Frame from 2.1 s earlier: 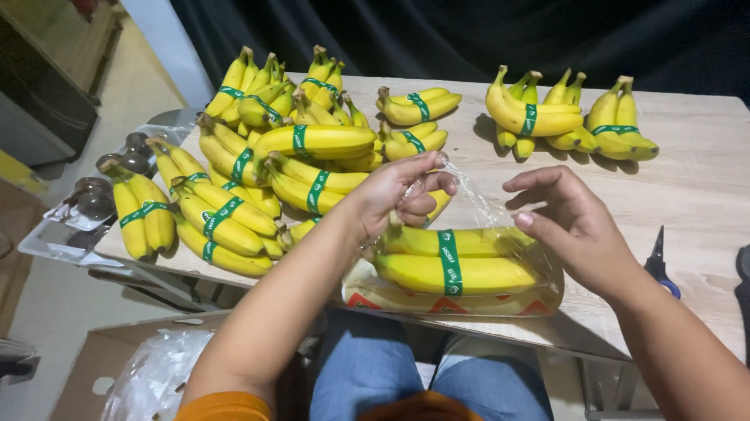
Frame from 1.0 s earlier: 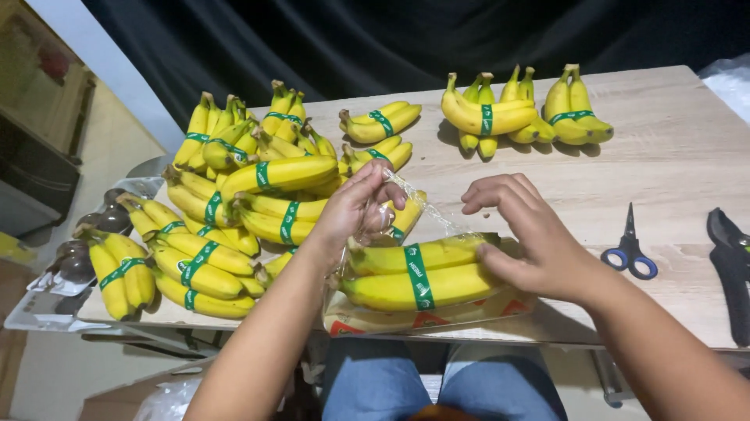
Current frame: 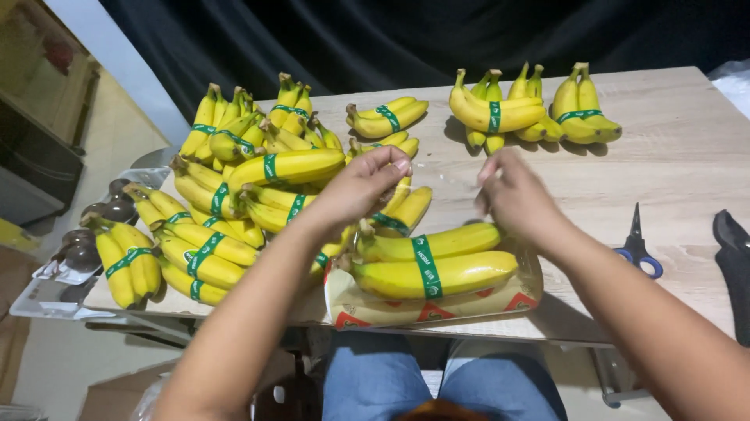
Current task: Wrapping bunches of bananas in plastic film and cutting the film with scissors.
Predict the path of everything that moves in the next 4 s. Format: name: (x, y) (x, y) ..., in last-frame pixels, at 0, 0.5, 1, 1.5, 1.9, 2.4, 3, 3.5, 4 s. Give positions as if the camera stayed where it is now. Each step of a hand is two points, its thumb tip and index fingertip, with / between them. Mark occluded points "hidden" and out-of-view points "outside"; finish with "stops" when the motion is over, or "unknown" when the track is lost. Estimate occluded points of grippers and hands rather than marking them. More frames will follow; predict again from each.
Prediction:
pair of bananas with green tape band: (429, 263) (429, 263) (429, 263) (426, 247) (429, 260) (437, 248) (437, 256) stops
left hand: (406, 167)/(412, 170) (403, 199)/(397, 206) (408, 229)/(408, 235) (403, 191)/(405, 205) (403, 197)/(405, 212) (406, 186)/(402, 207) (411, 197)/(398, 219) (411, 196)/(396, 219) (411, 200)/(406, 221)
right hand: (488, 180)/(482, 179) (473, 205)/(465, 208) (476, 220)/(466, 218) (497, 180)/(489, 182) (499, 189)/(497, 190) (526, 172)/(524, 175) (508, 219)/(491, 224) (476, 222)/(473, 225) (494, 165)/(484, 171)

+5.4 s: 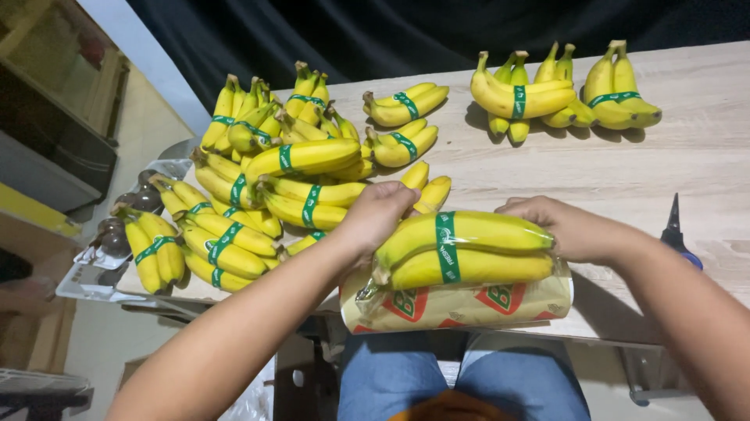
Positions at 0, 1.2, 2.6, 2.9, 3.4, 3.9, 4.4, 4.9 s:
pair of bananas with green tape band: (455, 249) (455, 245) (463, 241) (462, 236) (435, 238) (436, 232) (447, 237) (472, 249)
roll of plastic film: (457, 301) (457, 301) (457, 301) (457, 301) (457, 301) (457, 301) (457, 301) (445, 288)
left hand: (417, 193)/(413, 208) (420, 196)/(420, 210) (413, 204)/(413, 207) (412, 203)/(414, 210) (406, 202)/(414, 208) (391, 223)/(397, 214) (370, 262)/(375, 247) (393, 324)/(344, 265)
right hand: (493, 257)/(474, 253) (442, 182)/(435, 202) (458, 220)/(453, 216) (475, 195)/(461, 191) (438, 291)/(399, 200) (431, 281)/(419, 192) (471, 285)/(414, 204) (498, 296)/(427, 221)

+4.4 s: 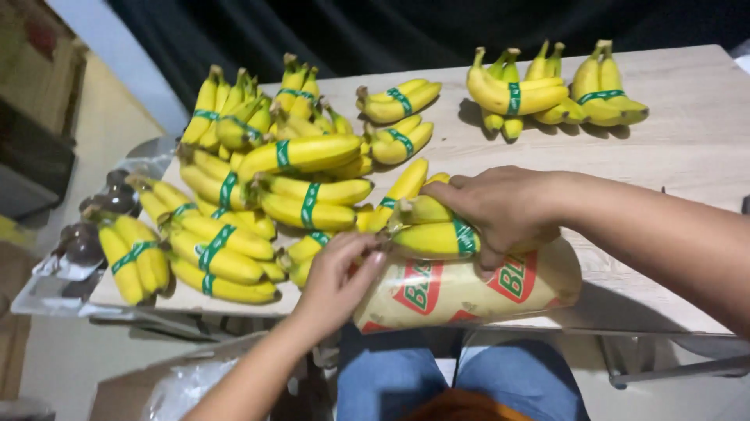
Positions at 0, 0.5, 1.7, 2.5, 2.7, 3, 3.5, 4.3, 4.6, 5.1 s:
pair of bananas with green tape band: (459, 229) (487, 241) (543, 310) (537, 294) (536, 276) (531, 250) (526, 242) (524, 235) stops
roll of plastic film: (466, 284) (455, 282) (499, 263) stops
blue-handled scissors: (656, 231) (656, 231) (656, 231) (656, 231) (656, 231) (691, 232) (732, 224) (669, 269) (646, 282) (560, 306)
left hand: (380, 258)/(383, 243) (405, 320)/(350, 262) (514, 371)/(531, 328) (505, 293)/(511, 269) (499, 267)/(498, 256) (503, 239)/(517, 256) (495, 226)/(535, 268) (495, 217)/(529, 245) (496, 218)/(530, 244) (491, 216)/(525, 235)
right hand: (486, 277)/(422, 197) (518, 286)/(437, 214) (577, 350)/(496, 320) (594, 232)/(536, 204) (662, 202)/(671, 208) (663, 249)/(681, 245) (692, 248)/(707, 227) (660, 292)/(628, 253) (627, 295)/(602, 257) (550, 297)/(569, 283)

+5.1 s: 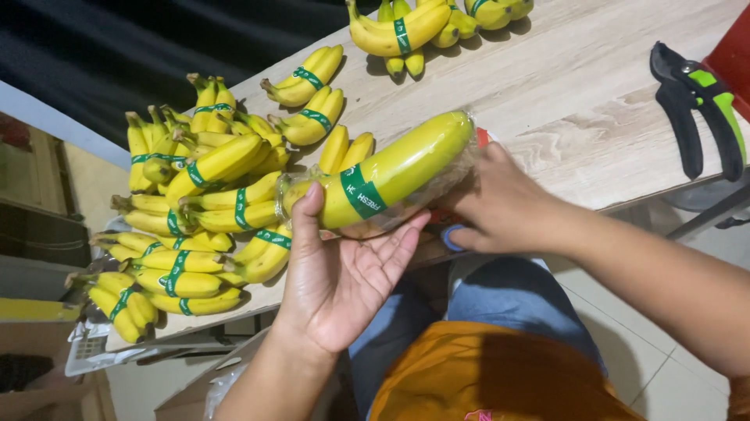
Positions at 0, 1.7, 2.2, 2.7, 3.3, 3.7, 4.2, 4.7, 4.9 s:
pair of bananas with green tape band: (369, 187) (269, 369) (282, 360) (335, 250) (368, 156) (343, 173) (373, 158) (362, 146) (363, 140)
roll of plastic film: (396, 210) (489, 105) (471, 67) (449, 19) outside stops
blue-handled scissors: (451, 234) (571, 112) stops
left hand: (320, 185)/(390, 184) (223, 394)/(284, 327) (230, 394)/(301, 320) (280, 246)/(333, 185) (313, 128)/(364, 85) (332, 111)/(403, 97) (335, 122)/(400, 110) (322, 144)/(347, 104) (322, 134)/(355, 106)
right hand: (461, 225)/(477, 206) (555, 75)/(566, 72) unknown

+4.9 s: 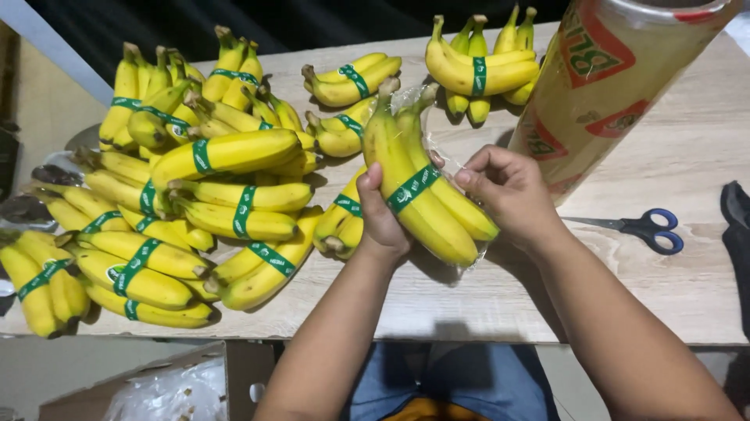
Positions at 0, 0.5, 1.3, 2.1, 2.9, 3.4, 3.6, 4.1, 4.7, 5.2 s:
pair of bananas with green tape band: (418, 187) (420, 188) (454, 224) (455, 184) (467, 196) (487, 219) (494, 224) (496, 219) (468, 194) (477, 209)
left hand: (375, 166)/(419, 146) (376, 170)/(415, 142) (441, 254)/(470, 166) (476, 218)/(443, 147) (484, 225)/(452, 166) (514, 257)/(500, 196) (515, 258)/(503, 187) (503, 258)/(491, 181) (481, 234)/(451, 158) (487, 255)/(476, 173)
right hand: (454, 174)/(460, 174) (460, 184)/(464, 180) (556, 167)/(553, 153) (503, 189)/(500, 179) (530, 175)/(521, 156) (538, 158)/(541, 168) (534, 166)/(542, 178) (556, 155)/(571, 133) (536, 194)/(536, 192) (577, 175)/(577, 174)

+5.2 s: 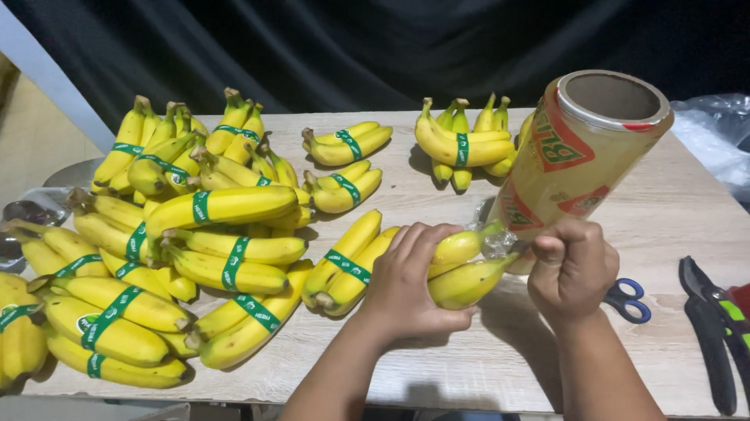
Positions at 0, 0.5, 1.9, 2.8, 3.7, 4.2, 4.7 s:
pair of bananas with green tape band: (462, 267) (465, 283) (461, 273) (444, 260) (452, 228) (445, 260) (450, 271)
left hand: (471, 311)/(460, 233) (462, 322)/(469, 250) (469, 308)/(449, 242) (463, 322)/(442, 226) (462, 262)/(415, 214) (489, 327)/(457, 215) (474, 306)/(460, 223)
right hand: (549, 240)/(549, 239) (528, 234)/(530, 248) (544, 265)/(530, 233) (494, 262)/(498, 237) (440, 268)/(450, 203) (480, 259)/(462, 224) (490, 282)/(483, 263)

